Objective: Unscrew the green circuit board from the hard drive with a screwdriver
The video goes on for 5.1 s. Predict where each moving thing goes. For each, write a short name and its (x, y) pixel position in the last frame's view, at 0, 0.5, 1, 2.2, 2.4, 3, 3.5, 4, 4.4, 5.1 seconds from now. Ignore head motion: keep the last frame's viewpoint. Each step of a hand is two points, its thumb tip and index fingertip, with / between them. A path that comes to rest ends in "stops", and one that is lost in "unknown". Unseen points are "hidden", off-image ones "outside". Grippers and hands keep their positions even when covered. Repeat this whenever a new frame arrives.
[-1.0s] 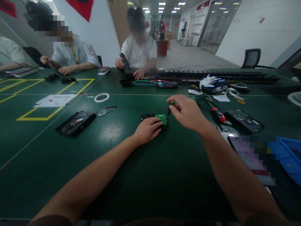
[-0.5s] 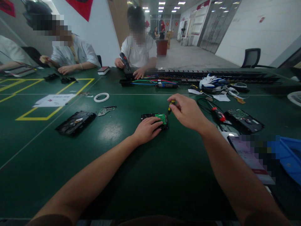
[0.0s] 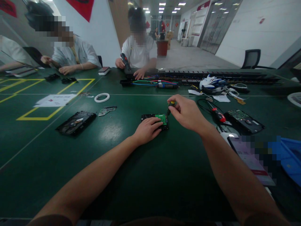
right hand: (171, 107)/(168, 102) (171, 107)/(167, 102) (171, 106)/(167, 102) (172, 106)/(167, 102) (170, 106)/(167, 105) (171, 105)/(168, 104) (174, 106)/(166, 103) (171, 106)/(167, 103) (166, 106)/(175, 106) (173, 106)/(165, 102)

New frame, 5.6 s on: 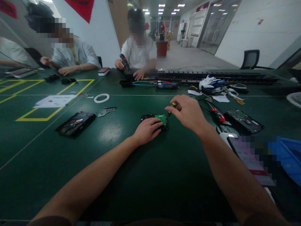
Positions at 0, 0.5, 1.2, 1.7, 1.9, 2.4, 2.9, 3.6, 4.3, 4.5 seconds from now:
right hand: (167, 108)/(171, 105) (171, 108)/(168, 105) (172, 106)/(167, 101) (172, 103)/(169, 102) (170, 104)/(170, 103) (170, 105)/(170, 104) (172, 104)/(166, 102) (168, 106)/(173, 105) (173, 105)/(166, 103) (168, 107)/(171, 106)

